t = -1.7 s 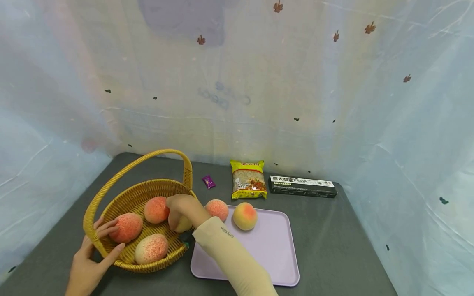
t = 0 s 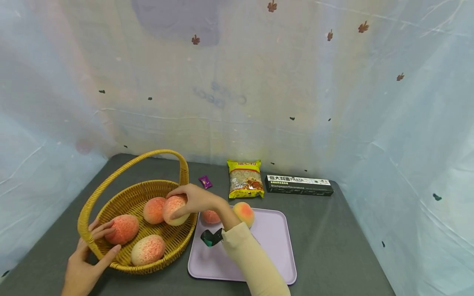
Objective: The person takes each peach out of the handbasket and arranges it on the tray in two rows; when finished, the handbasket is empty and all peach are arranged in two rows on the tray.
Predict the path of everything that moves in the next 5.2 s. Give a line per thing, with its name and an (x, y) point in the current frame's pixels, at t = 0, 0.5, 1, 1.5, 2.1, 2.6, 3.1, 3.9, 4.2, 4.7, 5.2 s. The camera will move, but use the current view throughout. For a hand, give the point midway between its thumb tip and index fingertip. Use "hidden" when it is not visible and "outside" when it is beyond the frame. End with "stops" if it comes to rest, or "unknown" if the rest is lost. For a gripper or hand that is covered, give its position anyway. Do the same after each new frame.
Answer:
pale yellow and pink speckled peach: (176, 210) (184, 209) (193, 211) (200, 211) (214, 210) (225, 211) (237, 212) (248, 211) (254, 212) (265, 216) (269, 218)
right hand: (164, 209) (174, 207) (185, 208) (191, 207) (204, 207) (216, 208) (228, 208) (240, 207) (247, 207) (258, 211) (263, 212)

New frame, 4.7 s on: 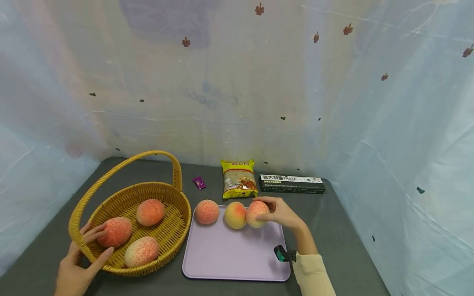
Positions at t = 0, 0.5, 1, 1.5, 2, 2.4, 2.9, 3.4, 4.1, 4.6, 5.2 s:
right hand: (251, 210) (256, 211) (258, 214) (259, 214) (261, 216) (261, 214) (262, 203) (249, 197) (226, 192) (202, 192) (181, 192)

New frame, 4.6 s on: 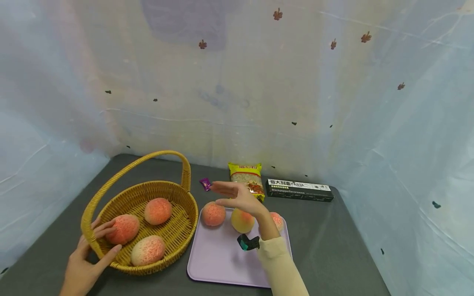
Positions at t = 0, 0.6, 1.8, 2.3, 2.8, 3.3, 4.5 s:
right hand: (211, 194) (190, 193) (155, 196) (150, 197) (151, 198) (152, 201) (146, 209)

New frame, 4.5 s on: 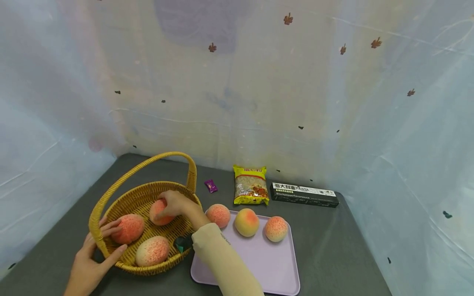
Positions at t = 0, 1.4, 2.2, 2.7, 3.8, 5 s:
orange-pink peach: (163, 212) (159, 207) (174, 208) (189, 208) (215, 231) (213, 254)
right hand: (151, 209) (149, 205) (164, 205) (182, 205) (206, 229) (204, 255)

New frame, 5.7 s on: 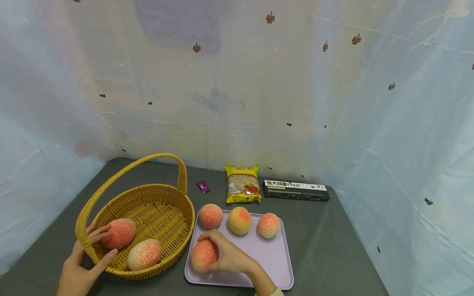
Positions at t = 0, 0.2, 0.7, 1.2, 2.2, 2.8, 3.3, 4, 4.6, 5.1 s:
right hand: (197, 258) (197, 263) (197, 264) (197, 263) (194, 241) (173, 229) (161, 221) (144, 217) (137, 213) (134, 214)

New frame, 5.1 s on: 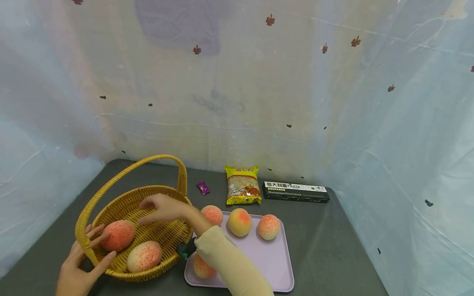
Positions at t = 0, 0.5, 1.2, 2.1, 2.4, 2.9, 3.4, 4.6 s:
reddish-pink speckled peach: (118, 235) (118, 235) (118, 235) (118, 237) (122, 240) (135, 235) (145, 230) (149, 227)
right hand: (134, 216) (125, 219) (118, 227) (106, 234) (110, 240) (126, 232) (134, 229) (137, 229)

